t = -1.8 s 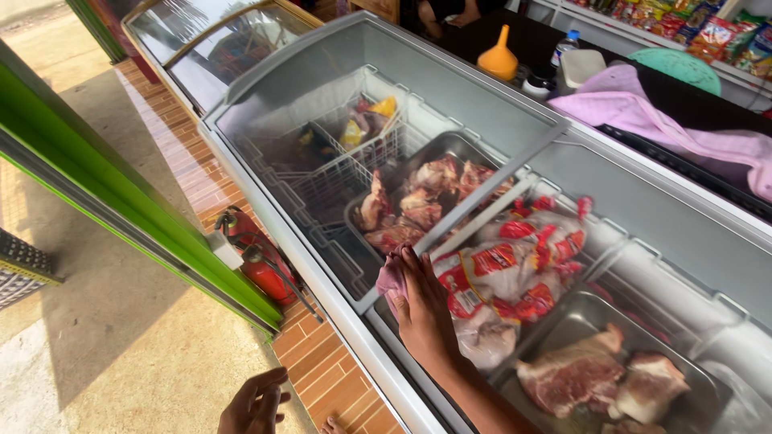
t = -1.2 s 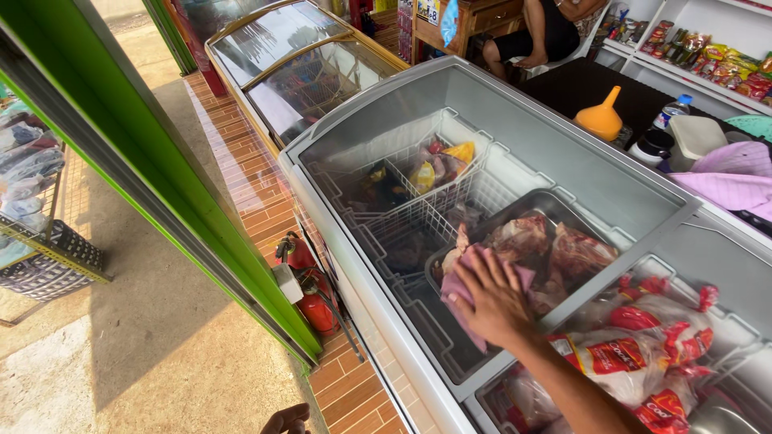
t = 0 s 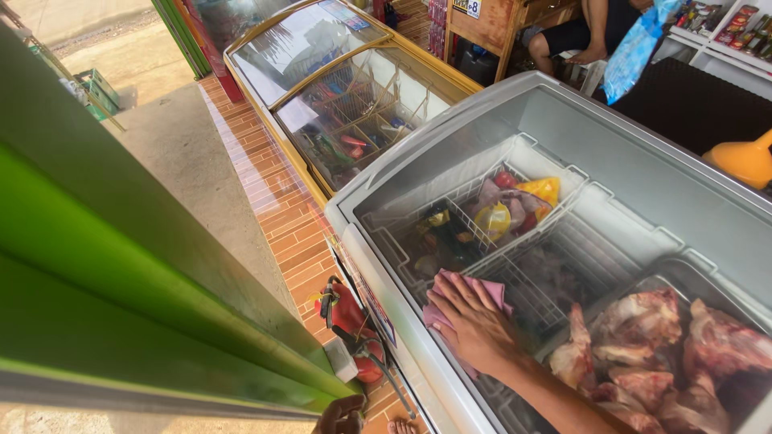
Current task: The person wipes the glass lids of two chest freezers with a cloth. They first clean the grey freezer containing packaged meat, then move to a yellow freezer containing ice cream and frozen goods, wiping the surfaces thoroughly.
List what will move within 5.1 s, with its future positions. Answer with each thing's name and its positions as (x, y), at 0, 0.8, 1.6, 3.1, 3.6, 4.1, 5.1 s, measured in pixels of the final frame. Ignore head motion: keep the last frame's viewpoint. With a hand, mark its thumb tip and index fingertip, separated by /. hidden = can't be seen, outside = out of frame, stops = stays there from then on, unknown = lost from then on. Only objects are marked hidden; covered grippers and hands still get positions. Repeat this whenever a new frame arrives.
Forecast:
pink cleaning cloth: (466, 313) (376, 224) (400, 297) (126, 410) (145, 334) (177, 264) (320, 171)
left hand: (352, 412)/(356, 400) (337, 359)/(340, 353) (318, 428)/(320, 413) outside outside outside/(18, 300) (195, 166)/(205, 170)
right hand: (438, 319)/(437, 283) (352, 237)/(355, 211) (380, 322)/(363, 294) (100, 401)/(108, 392) (128, 314)/(137, 312) (186, 239)/(182, 243) (322, 167)/(328, 168)

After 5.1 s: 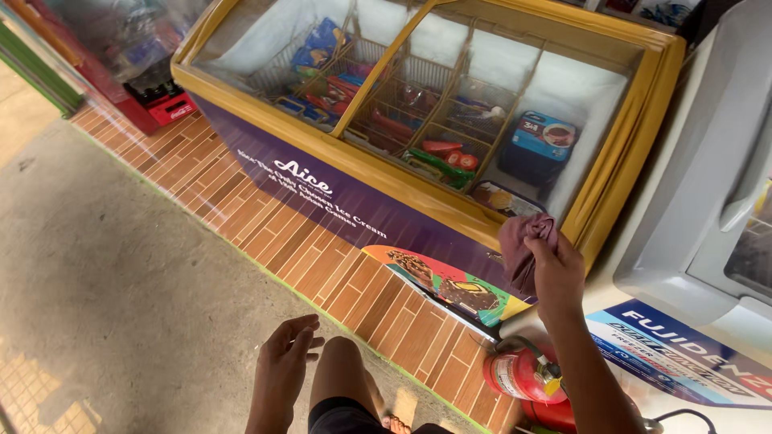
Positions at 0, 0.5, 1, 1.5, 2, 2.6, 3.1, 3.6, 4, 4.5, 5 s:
pink cleaning cloth: (526, 248) (534, 231) (523, 199) (549, 191) (459, 138) (385, 84) (381, 114) (416, 115) (519, 196) (435, 172) (546, 215)
left hand: (307, 329)/(315, 319) (335, 222)/(342, 222) (339, 170)/(347, 174) (331, 162)/(337, 166) (340, 144)/(346, 148) (280, 129)/(286, 132) (280, 122)/(288, 128) (317, 108)/(324, 116) (327, 105)/(334, 110) (373, 107)/(379, 108) (404, 120)/(409, 119)
right hand: (534, 243)/(535, 238) (492, 246)/(515, 211) (498, 202)/(522, 178) (518, 196)/(547, 171) (440, 153)/(448, 122) (386, 99)/(374, 83) (373, 124)/(369, 98) (397, 118)/(412, 101) (490, 188)/(525, 174) (426, 184)/(436, 149) (524, 213)/(550, 197)

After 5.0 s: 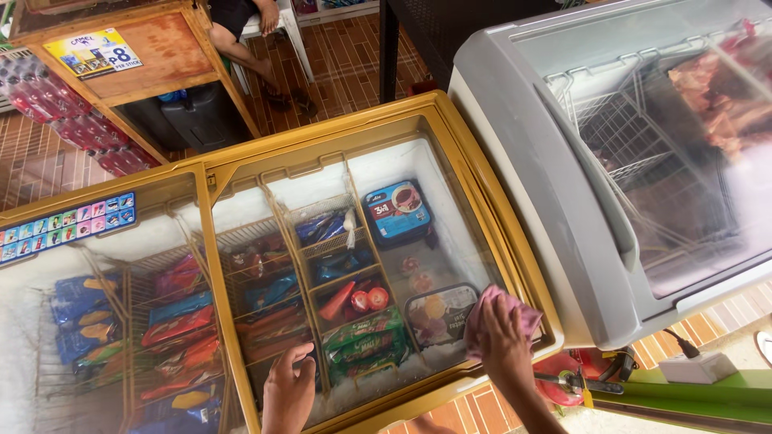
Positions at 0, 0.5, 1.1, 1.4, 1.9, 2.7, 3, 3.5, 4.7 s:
pink cleaning cloth: (502, 321) (493, 274) (455, 200) (401, 223) (271, 370) (113, 402) (147, 401) (140, 427) outside
left hand: (308, 360)/(307, 346) (330, 337)/(329, 326) (306, 373)/(307, 361) (289, 391)/(290, 379) outside outside outside outside outside
right hand: (484, 331)/(489, 301) (479, 290)/(476, 258) (428, 214)/(433, 188) (376, 230)/(378, 199) (266, 389)/(240, 375) outside/(78, 418) outside/(109, 414) outside outside

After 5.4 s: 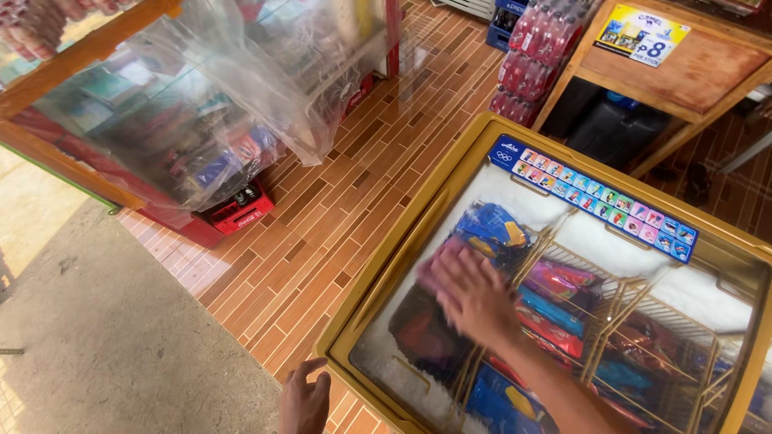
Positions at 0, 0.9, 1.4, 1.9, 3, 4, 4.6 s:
pink cleaning cloth: (456, 272) (442, 257) (356, 305) (440, 191) (554, 205) (675, 375) outside
left hand: (323, 372)/(321, 360) (331, 329)/(326, 321) (311, 300)/(309, 293) (313, 289)/(313, 281) (375, 282)/(371, 258) (444, 313)/(445, 275) (456, 326)/(458, 287)
right hand: (441, 295)/(437, 264) (442, 271)/(420, 250) (335, 334)/(319, 314) (418, 203)/(424, 179) (531, 202)/(549, 186) (639, 352)/(689, 347) (618, 432)/(662, 416)

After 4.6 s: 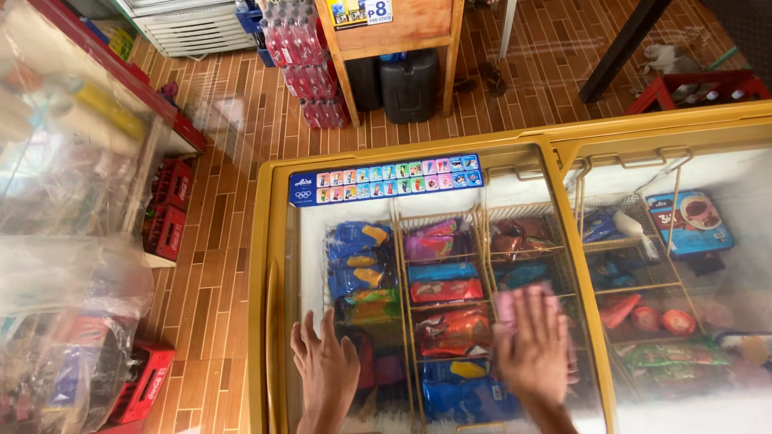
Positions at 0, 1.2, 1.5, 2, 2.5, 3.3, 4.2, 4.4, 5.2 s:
pink cleaning cloth: (531, 325) (524, 304) (406, 310) (547, 310) (372, 373) (364, 387) (678, 342) (737, 295) outside
left hand: (345, 338)/(326, 306) (332, 347)/(315, 322) (330, 358)/(311, 339) (326, 375)/(305, 356) (304, 396)/(282, 377) (305, 409)/(289, 384) (404, 340)/(385, 315) (428, 339)/(410, 313) (533, 330)/(519, 304)
right hand: (499, 320)/(516, 285) (489, 289)/(516, 260) (385, 320)/(394, 281) (514, 304)/(535, 271) (353, 388)/(349, 347) (344, 397)/(343, 356) (650, 337)/(683, 313) (707, 289)/(745, 271) (749, 306)/(765, 274)

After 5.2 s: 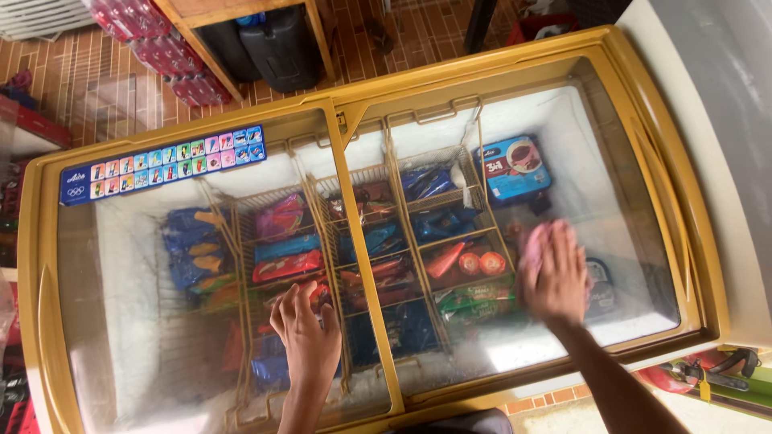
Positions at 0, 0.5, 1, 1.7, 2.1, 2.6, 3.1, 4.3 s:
pink cleaning cloth: (550, 256) (421, 299) (557, 287) (565, 265) (582, 277) (626, 184) (542, 143) (416, 84)
left hand: (326, 309)/(311, 286) (328, 323)/(310, 300) (317, 358)/(298, 336) (330, 358)/(312, 338) (387, 323)/(369, 302) (410, 297)/(390, 280) (397, 283)/(375, 267) (357, 236)/(332, 223)
right hand: (527, 259)/(541, 227) (401, 304)/(403, 265) (521, 286)/(546, 258) (538, 263)/(569, 237) (562, 284)/(568, 248) (601, 187)/(621, 155) (520, 148)/(523, 113) (409, 99)/(404, 72)

